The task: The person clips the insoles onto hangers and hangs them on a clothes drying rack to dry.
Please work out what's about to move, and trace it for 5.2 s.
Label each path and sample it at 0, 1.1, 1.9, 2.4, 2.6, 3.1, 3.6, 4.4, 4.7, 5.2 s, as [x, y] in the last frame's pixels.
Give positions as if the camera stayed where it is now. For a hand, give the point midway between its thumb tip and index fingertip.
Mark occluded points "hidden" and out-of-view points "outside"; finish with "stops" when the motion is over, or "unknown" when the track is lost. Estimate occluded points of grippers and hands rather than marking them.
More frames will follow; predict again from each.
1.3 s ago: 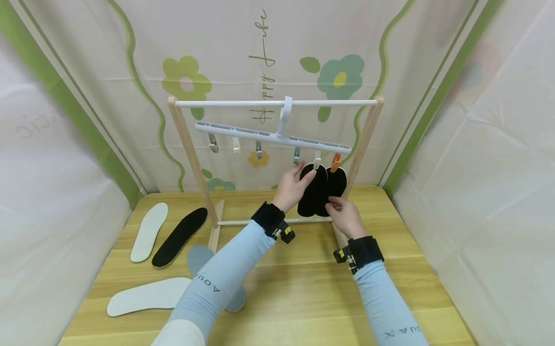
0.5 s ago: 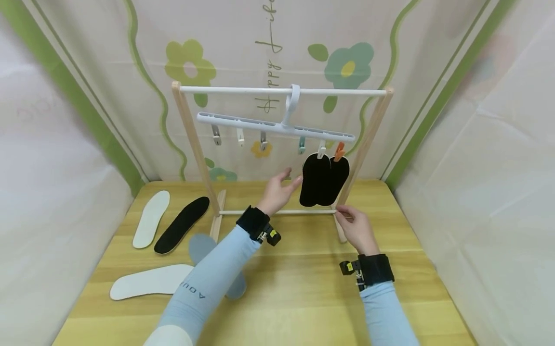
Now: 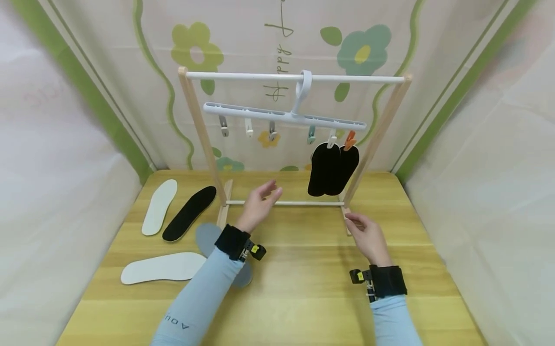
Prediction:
gray insole: [222, 254] [222, 254] [222, 254] [222, 254] [222, 254] [222, 249] [223, 248] [229, 232] [236, 231] [244, 222]
left hand: [278, 185] [197, 215] [188, 224] [191, 222] [195, 223] [199, 227] [198, 224] [212, 209] [220, 207] [229, 204]
right hand: [348, 219] [331, 241] [323, 243] [321, 243] [321, 243] [325, 245] [328, 246] [330, 240] [332, 231] [337, 207]

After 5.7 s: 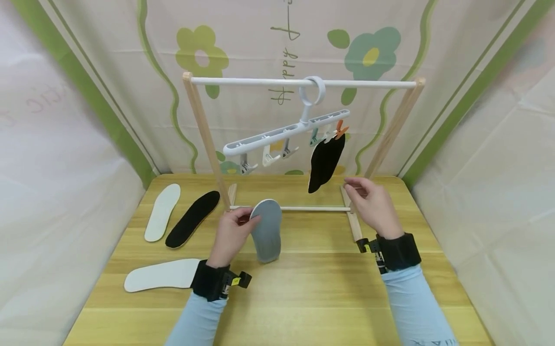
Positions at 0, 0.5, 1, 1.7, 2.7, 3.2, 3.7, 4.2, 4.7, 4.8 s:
gray insole: [267, 230] [275, 227] [282, 226] [283, 224] [285, 219] [286, 217] [289, 214] [292, 208] [299, 200] [300, 199]
left hand: [258, 216] [269, 214] [275, 212] [278, 209] [280, 205] [282, 202] [286, 197] [292, 190] [298, 181] [300, 180]
right hand: [347, 184] [336, 151] [328, 134] [317, 129] [315, 135] [315, 139] [318, 139] stops

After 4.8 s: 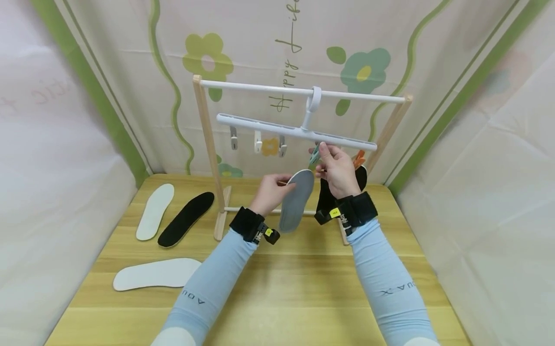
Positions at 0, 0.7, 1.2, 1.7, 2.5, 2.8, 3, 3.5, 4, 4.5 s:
gray insole: [296, 200] [298, 194] [296, 193] [298, 190] [302, 190] [302, 190] [304, 192] [303, 190] stops
left hand: [297, 182] [298, 176] [298, 174] [299, 172] [302, 170] [302, 170] [303, 170] [301, 170] stops

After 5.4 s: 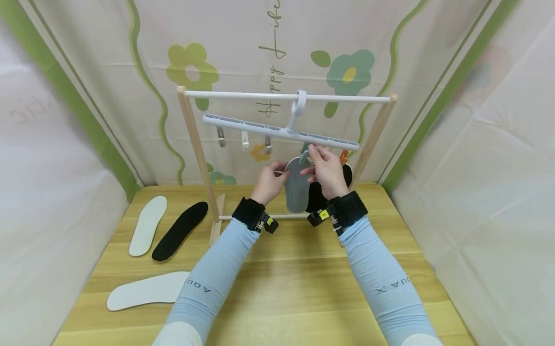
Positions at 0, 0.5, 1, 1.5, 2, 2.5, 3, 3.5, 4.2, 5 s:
left hand: [290, 168] [291, 165] [289, 165] [286, 164] [274, 170] [257, 184] [244, 199] [230, 216] [204, 242] [179, 265]
right hand: [310, 145] [311, 144] [313, 144] [317, 148] [329, 160] [341, 182] [345, 202] [346, 218] [343, 233] [335, 245]

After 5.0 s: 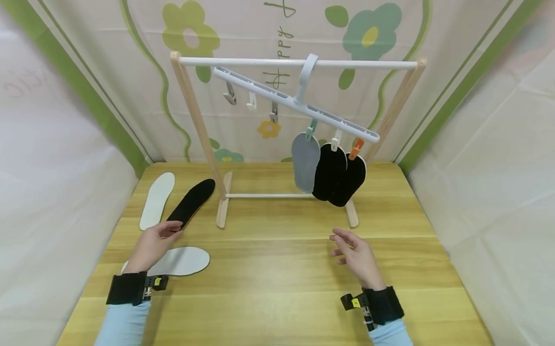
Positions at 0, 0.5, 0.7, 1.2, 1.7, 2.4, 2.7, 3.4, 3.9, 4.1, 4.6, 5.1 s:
white insole with blue edge: [168, 262] [168, 262] [168, 262] [169, 263] [174, 264] [186, 247] [194, 240] [221, 231] [230, 227] [233, 225] [239, 221] [241, 216]
left hand: [178, 230] [183, 241] [185, 245] [184, 254] [181, 255] [193, 237] [198, 230] [214, 224] [222, 218] [226, 216] [232, 210] [236, 205]
right hand: [336, 236] [335, 237] [335, 237] [334, 239] [331, 238] [330, 240] [328, 241] [326, 243] [323, 238] [321, 235] [318, 225] [314, 208]

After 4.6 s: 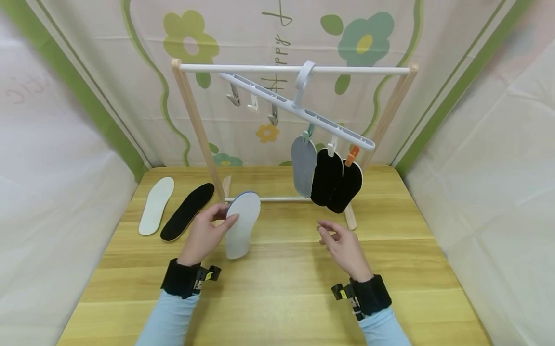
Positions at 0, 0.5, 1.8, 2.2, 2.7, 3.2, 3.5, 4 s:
white insole with blue edge: [242, 224] [245, 219] [255, 204] [255, 201] [256, 196] [256, 195] [256, 194] [257, 190]
left hand: [234, 215] [239, 210] [246, 198] [246, 194] [247, 189] [247, 187] [247, 186] [250, 180]
right hand: [320, 227] [315, 210] [292, 158] [282, 142] [276, 124] [269, 112] [266, 113] [265, 119]

